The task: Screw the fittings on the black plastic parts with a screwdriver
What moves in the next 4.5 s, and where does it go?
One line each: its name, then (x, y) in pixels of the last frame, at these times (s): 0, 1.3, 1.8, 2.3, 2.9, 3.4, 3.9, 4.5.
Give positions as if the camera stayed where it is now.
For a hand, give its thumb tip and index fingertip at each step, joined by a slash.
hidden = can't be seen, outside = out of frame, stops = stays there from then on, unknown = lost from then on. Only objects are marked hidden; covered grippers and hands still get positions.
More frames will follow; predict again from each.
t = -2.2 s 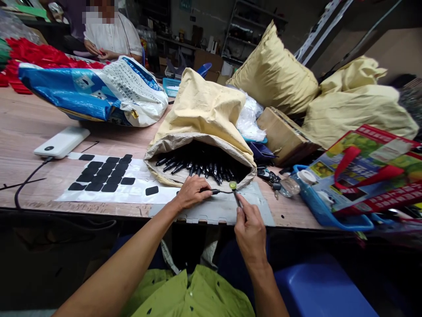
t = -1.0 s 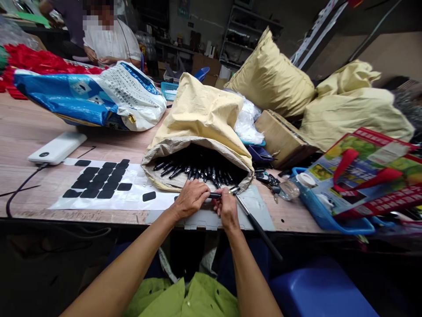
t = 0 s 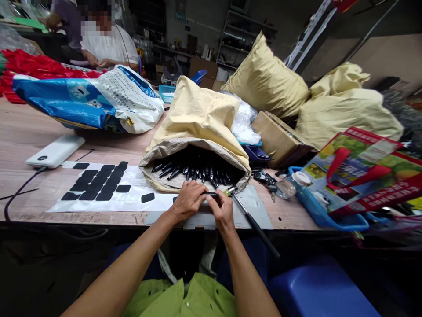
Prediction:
small mallet with yellow tip and black handle: (251, 221) (251, 221) (251, 221) (251, 221) (239, 221) (228, 225) (250, 218) (253, 220)
black plastic pen-shaped part: hidden hidden (175, 173) (202, 201) stops
left hand: (207, 195)/(207, 195) (195, 251)/(197, 247) (176, 176)/(174, 175) (202, 204)/(201, 199) (204, 205)/(204, 200) (204, 204)/(204, 199) (202, 196)/(199, 205) (200, 196)/(201, 202)
right hand: (208, 196)/(211, 202) (222, 190)/(215, 198) (217, 191)/(214, 200) (236, 198)/(236, 198) (233, 210)/(229, 202) (221, 212)/(218, 201) (241, 205)/(237, 197) (206, 204)/(205, 198)

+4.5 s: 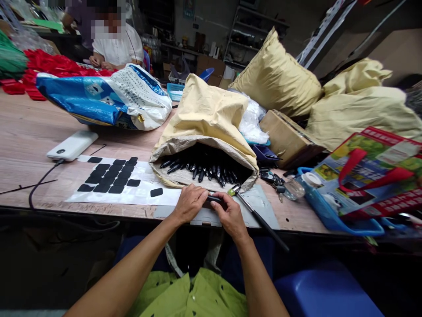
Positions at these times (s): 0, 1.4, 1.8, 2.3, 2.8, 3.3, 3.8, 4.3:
small mallet with yellow tip and black handle: (259, 218) (259, 218) (259, 218) (259, 218) (259, 218) (254, 216) (238, 219) (230, 220)
black plastic pen-shaped part: (210, 198) (211, 201) (195, 245) hidden hidden hidden hidden hidden
black plastic pen-shaped part: hidden hidden hidden (201, 176) (206, 197) (210, 197) (209, 196) (207, 196)
left hand: (208, 193)/(208, 200) (211, 203)/(213, 200) (198, 249)/(201, 242) (208, 180)/(202, 180) (206, 199)/(204, 196) (208, 201)/(208, 195) stops
right hand: (213, 201)/(212, 195) (233, 191)/(214, 198) (239, 194)/(218, 199) (236, 194)/(217, 199) (242, 197)/(228, 195) (244, 202)/(242, 200) (231, 207)/(226, 199) (223, 207)/(218, 201)

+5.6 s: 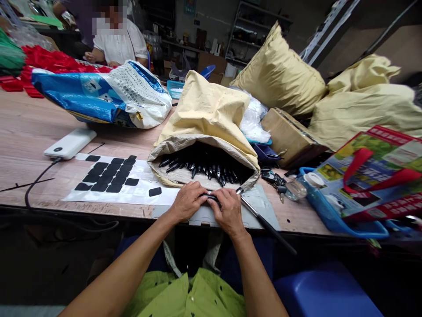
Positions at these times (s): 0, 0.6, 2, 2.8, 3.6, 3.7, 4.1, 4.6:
small mallet with yellow tip and black handle: (264, 222) (264, 222) (264, 222) (249, 218) (258, 217) (262, 219) stops
black plastic pen-shaped part: (209, 196) (212, 211) hidden hidden hidden hidden hidden hidden
left hand: (207, 196)/(208, 195) (208, 212)/(211, 210) (208, 192)/(208, 191) (211, 201)/(211, 195) (211, 199)/(211, 196) (211, 197)/(211, 195) (211, 194)/(212, 196) (213, 199)/(215, 195)
right hand: (210, 199)/(210, 194) (230, 197)/(223, 192) (242, 195)/(236, 193) (238, 203)/(233, 195) (243, 200)/(240, 195) (246, 202)/(244, 198) (227, 203)/(227, 191) (214, 200)/(216, 196)

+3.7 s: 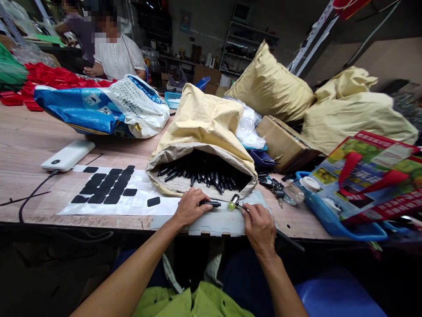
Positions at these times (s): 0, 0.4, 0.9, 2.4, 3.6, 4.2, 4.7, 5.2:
small mallet with yellow tip and black handle: (262, 225) (264, 225) (264, 225) (264, 225) (264, 225) (264, 225) (260, 223) (246, 225)
black plastic pen-shaped part: hidden hidden hidden hidden hidden (212, 188) (208, 206) (207, 206)
left hand: (210, 205)/(210, 203) (210, 202)/(210, 204) (212, 207)/(214, 203) (207, 207)/(209, 207) (220, 218)/(216, 219) (211, 193)/(207, 196) (211, 211)/(209, 205) (208, 210)/(208, 205)
right hand: (245, 209)/(243, 205) (226, 210)/(225, 198) (212, 208)/(215, 204) (213, 206)/(214, 212) (236, 202)/(233, 198) (237, 202)/(234, 199) (250, 215)/(249, 210) (239, 215)/(233, 202)

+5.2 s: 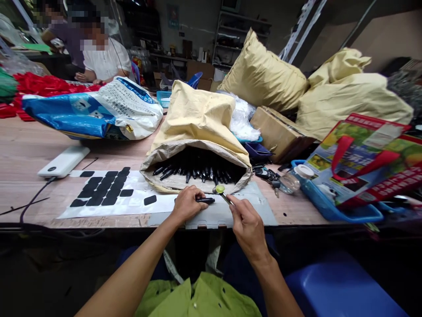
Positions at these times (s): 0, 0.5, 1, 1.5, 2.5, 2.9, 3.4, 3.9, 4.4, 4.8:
small mallet with yellow tip and black handle: (241, 216) (231, 221) (253, 216) stops
black plastic pen-shaped part: (204, 201) (202, 199) (203, 200) (204, 200) (203, 202) (203, 202) (203, 257) hidden hidden hidden
black plastic pen-shaped part: hidden hidden hidden hidden hidden hidden hidden hidden (209, 173) (202, 201)
left hand: (205, 205)/(204, 199) (206, 204)/(203, 200) (203, 199)/(206, 199) (205, 204)/(207, 199) (207, 206)/(206, 201) (207, 206)/(205, 203) (203, 260)/(205, 254) (211, 231)/(208, 232) (212, 177)/(207, 175) (201, 204)/(201, 200)
right hand: (233, 206)/(226, 195) (223, 208)/(215, 198) (241, 203)/(235, 196) (210, 204)/(209, 199) (211, 202)/(210, 203) (211, 204)/(210, 207) (218, 201)/(213, 202) (221, 201)/(217, 206) (229, 201)/(222, 206) (230, 200)/(227, 199)

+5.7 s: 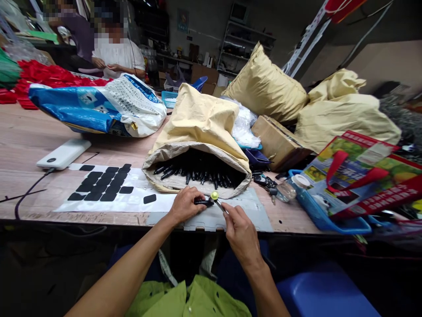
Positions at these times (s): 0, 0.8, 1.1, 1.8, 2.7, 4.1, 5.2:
small mallet with yellow tip and black handle: (235, 225) (248, 220) (248, 220) (249, 221) (249, 221) (249, 221) (242, 218)
black plastic pen-shaped part: (202, 202) (203, 201) (203, 201) (203, 201) (206, 228) hidden hidden
black plastic pen-shaped part: hidden hidden hidden hidden hidden (176, 182) (200, 200)
left hand: (205, 206)/(205, 200) (203, 201)/(204, 200) (203, 199)/(205, 200) (204, 206)/(205, 202) (205, 232)/(207, 230) (179, 183)/(178, 182) (202, 204)/(202, 198)
right hand: (228, 212)/(221, 201) (239, 207)/(234, 199) (230, 205)/(227, 195) (210, 202)/(207, 201) (219, 198)/(211, 207) (218, 198)/(212, 207) (234, 206)/(232, 206)

